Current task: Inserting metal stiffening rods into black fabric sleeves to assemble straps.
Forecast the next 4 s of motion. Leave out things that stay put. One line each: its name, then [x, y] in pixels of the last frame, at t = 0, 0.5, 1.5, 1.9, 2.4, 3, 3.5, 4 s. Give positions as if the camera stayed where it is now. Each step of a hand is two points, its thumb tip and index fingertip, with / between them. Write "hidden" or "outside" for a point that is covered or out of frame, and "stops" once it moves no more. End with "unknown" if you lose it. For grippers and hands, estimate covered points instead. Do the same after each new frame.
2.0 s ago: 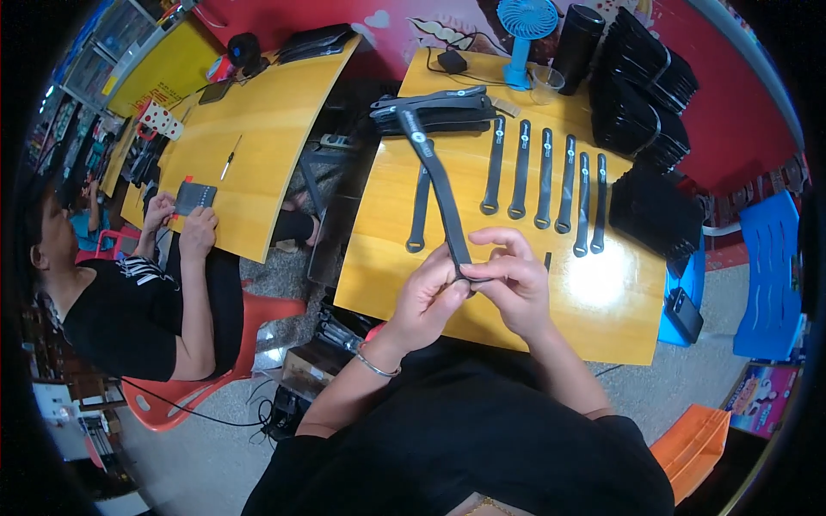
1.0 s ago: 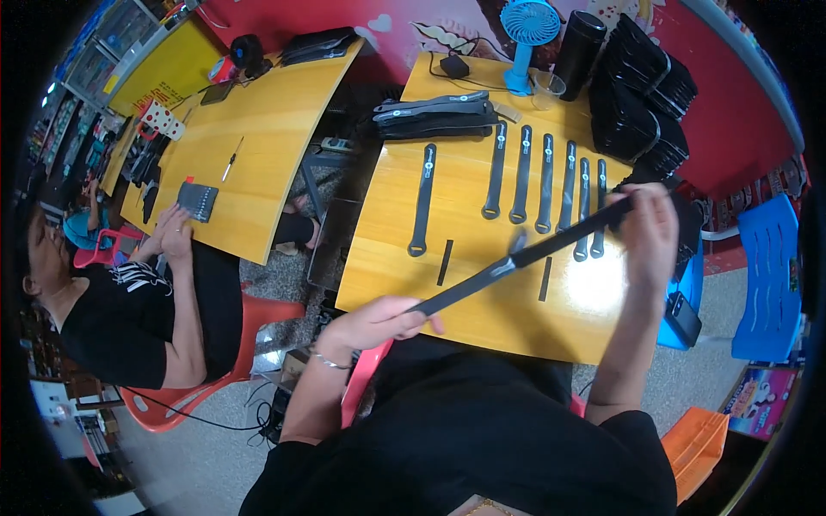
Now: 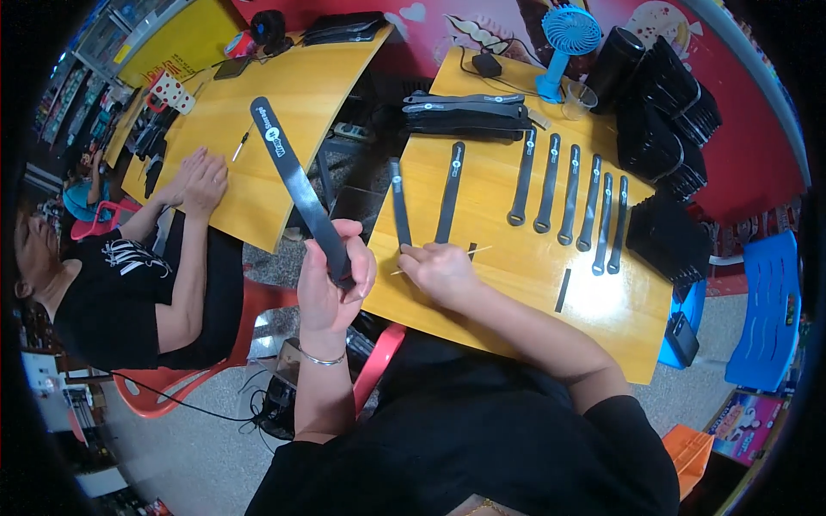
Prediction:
black strap with white logo: [400, 210] [414, 194] [421, 194] stops
black strap with white logo: [299, 188] [320, 192] [421, 214] [403, 215] [394, 233] [429, 168] [428, 180] [425, 225]
black strap with white logo: [299, 188] [320, 192] [421, 214] [403, 215] [394, 233] [429, 168] [428, 180] [425, 225]
left hand: [300, 236]/[354, 224] [345, 238]/[377, 206] [487, 256]/[486, 225] [489, 258]/[484, 223] [494, 255]/[486, 239] [502, 254]/[497, 246] [500, 249]/[496, 245] [491, 246]/[497, 243]
right hand: [414, 265]/[415, 258] [405, 255]/[417, 245] [512, 290]/[515, 256] [508, 287]/[508, 258] [506, 273]/[501, 254] [514, 263]/[508, 248] [511, 263]/[509, 248] [513, 265]/[518, 251]

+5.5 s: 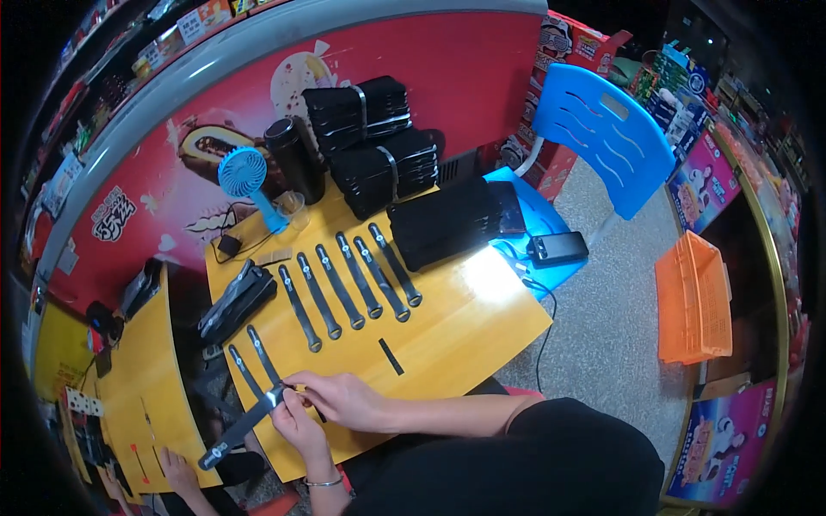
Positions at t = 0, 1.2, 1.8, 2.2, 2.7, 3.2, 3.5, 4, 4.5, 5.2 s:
black strap with white logo: [243, 427] [250, 416] [242, 379] [254, 384] [258, 372] [273, 361] [268, 351] [314, 381] [299, 384] [296, 401]
black strap with white logo: [243, 427] [250, 416] [242, 379] [254, 384] [258, 372] [273, 361] [268, 351] [314, 381] [299, 384] [296, 401]
left hand: [287, 387]/[302, 389] [312, 394]/[320, 393] [319, 386]/[310, 391] [317, 388]/[312, 391] [320, 397]/[314, 398] [339, 394]/[332, 395] [339, 391]/[331, 395] [352, 403]/[345, 405] [345, 411]/[346, 415] [317, 425]/[331, 425]
right hand: [312, 391]/[294, 376] [330, 393]/[307, 387] [328, 386]/[316, 381] [331, 386]/[325, 382] [332, 391]/[327, 388] [349, 390]/[345, 378] [348, 378]/[346, 379] [352, 383]/[353, 382] [342, 399]/[342, 400] outside

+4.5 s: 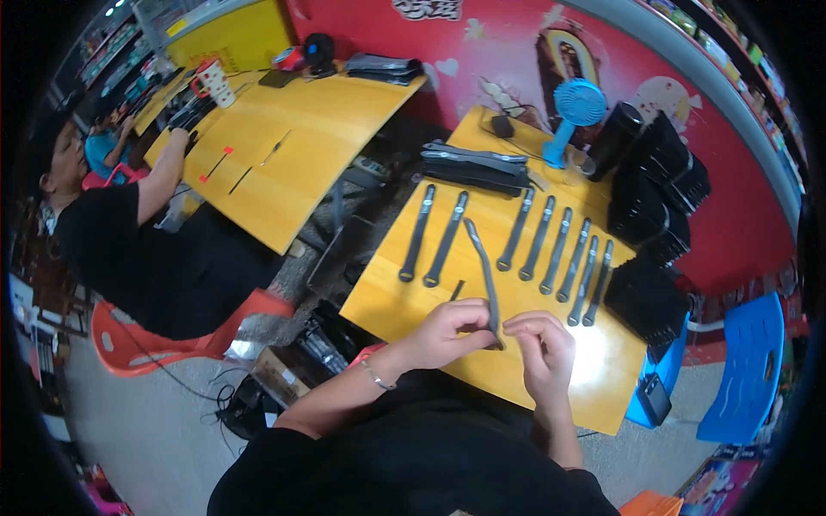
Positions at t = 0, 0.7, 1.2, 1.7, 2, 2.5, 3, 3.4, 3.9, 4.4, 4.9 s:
black strap with white logo: [488, 277] [478, 286] [473, 288] [472, 290] [466, 289] [468, 283] [487, 286] [512, 295] [504, 312] [505, 310] [509, 335]
black strap with white logo: [488, 277] [477, 286] [472, 288] [471, 290] [465, 289] [467, 282] [485, 286] [509, 295] [498, 312] [504, 310] [508, 336]
thin wooden stick: hidden [598, 477] [599, 475] [619, 504] [633, 478] [630, 374] [624, 339] stops
left hand: [496, 334]/[488, 335] [474, 321]/[472, 330] [470, 319]/[470, 330] [469, 320]/[466, 331] [462, 318]/[463, 328] [457, 310]/[458, 324] [479, 324]/[478, 337] [517, 360]/[515, 358] [496, 370]/[491, 370] [495, 352]/[504, 339] [493, 355]/[501, 359]

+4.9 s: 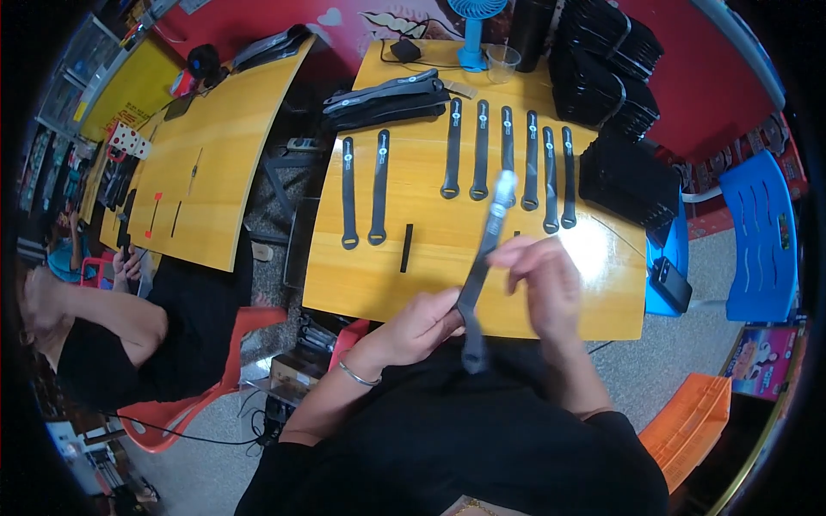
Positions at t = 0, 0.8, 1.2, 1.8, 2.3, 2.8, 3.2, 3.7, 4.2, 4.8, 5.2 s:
black strap with white logo: [476, 275] [585, 258] [693, 277] [609, 272] stops
black strap with white logo: [476, 275] [491, 299] [434, 280] [479, 348] [457, 255] [458, 228] stops
left hand: [464, 303]/[478, 303] [461, 317]/[450, 326] [401, 310]/[395, 318] [455, 353]/[448, 349] [410, 249]/[410, 245] [408, 216]/[406, 210] stops
right hand: [531, 262]/[513, 267] [636, 227]/[608, 235] [728, 292]/[713, 269] [510, 359]/[514, 305] [528, 261]/[516, 259] [525, 234]/[526, 233] [527, 233]/[531, 233] [525, 234]/[531, 233] [525, 235]/[533, 234] stops

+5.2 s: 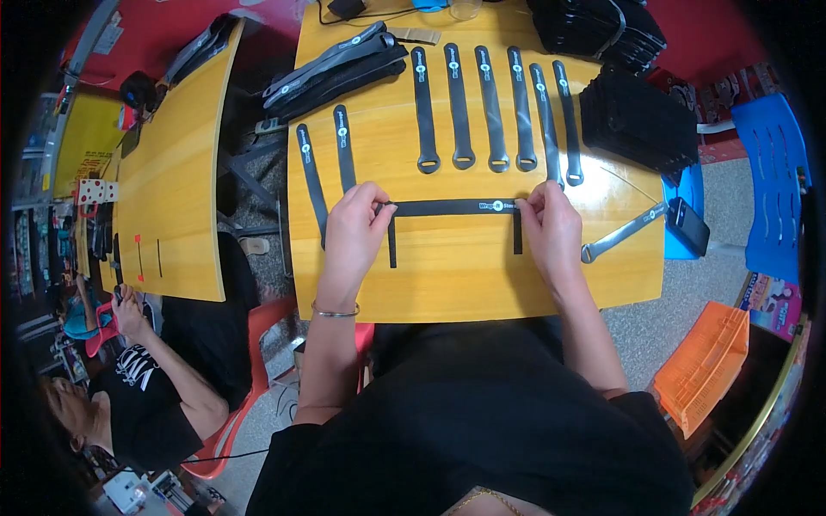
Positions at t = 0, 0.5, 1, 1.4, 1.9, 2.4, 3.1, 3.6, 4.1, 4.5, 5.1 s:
black strap with white logo: [346, 161] [346, 161] [346, 161] [357, 159] [358, 163] [459, 248] [453, 245] [451, 224] [454, 219] stops
left hand: [394, 204]/[384, 199] [436, 236]/[431, 193] [383, 208]/[369, 183] [358, 199]/[327, 171] [358, 198]/[351, 192] [390, 258]/[393, 251] [390, 239]/[393, 231] [383, 222]/[382, 213] [378, 217]/[379, 209] stops
right hand: [526, 199]/[541, 199] [485, 235]/[494, 192] [502, 243]/[510, 197] [496, 241]/[494, 205] [496, 237]/[489, 210] [469, 233]/[454, 187] [526, 239]/[521, 226] [535, 214]/[536, 205] [533, 213]/[540, 206] stops

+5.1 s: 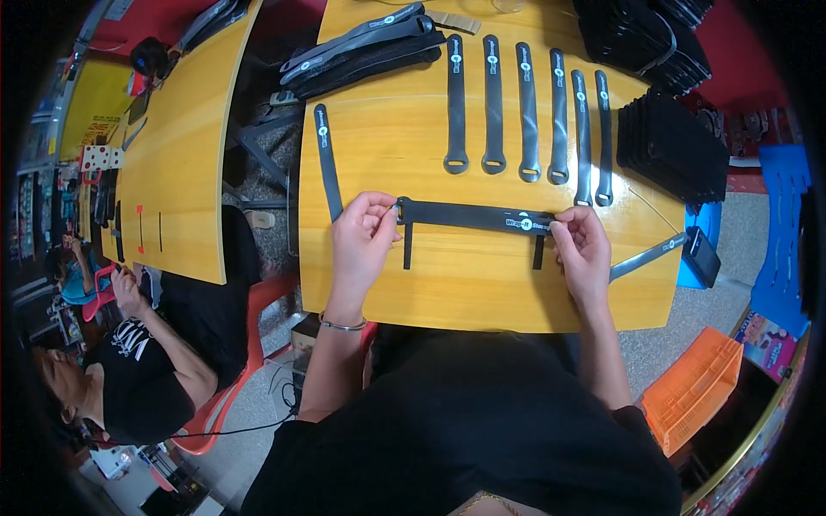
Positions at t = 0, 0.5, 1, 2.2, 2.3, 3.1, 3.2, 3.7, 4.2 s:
left hand: [398, 207]/[396, 199] [399, 210]/[397, 201] [396, 209]/[395, 201] [395, 211]/[395, 204] [395, 212]/[395, 204] [395, 213]/[394, 207] [394, 213]/[393, 205] [425, 230]/[429, 205] [454, 243]/[437, 196]
right hand: [556, 220]/[563, 217] [554, 223]/[562, 218] [551, 223]/[560, 217] [548, 223]/[561, 218] [548, 223]/[561, 218] [549, 221]/[566, 219] [548, 220]/[567, 220] [529, 248]/[536, 220] [544, 257]/[558, 221]

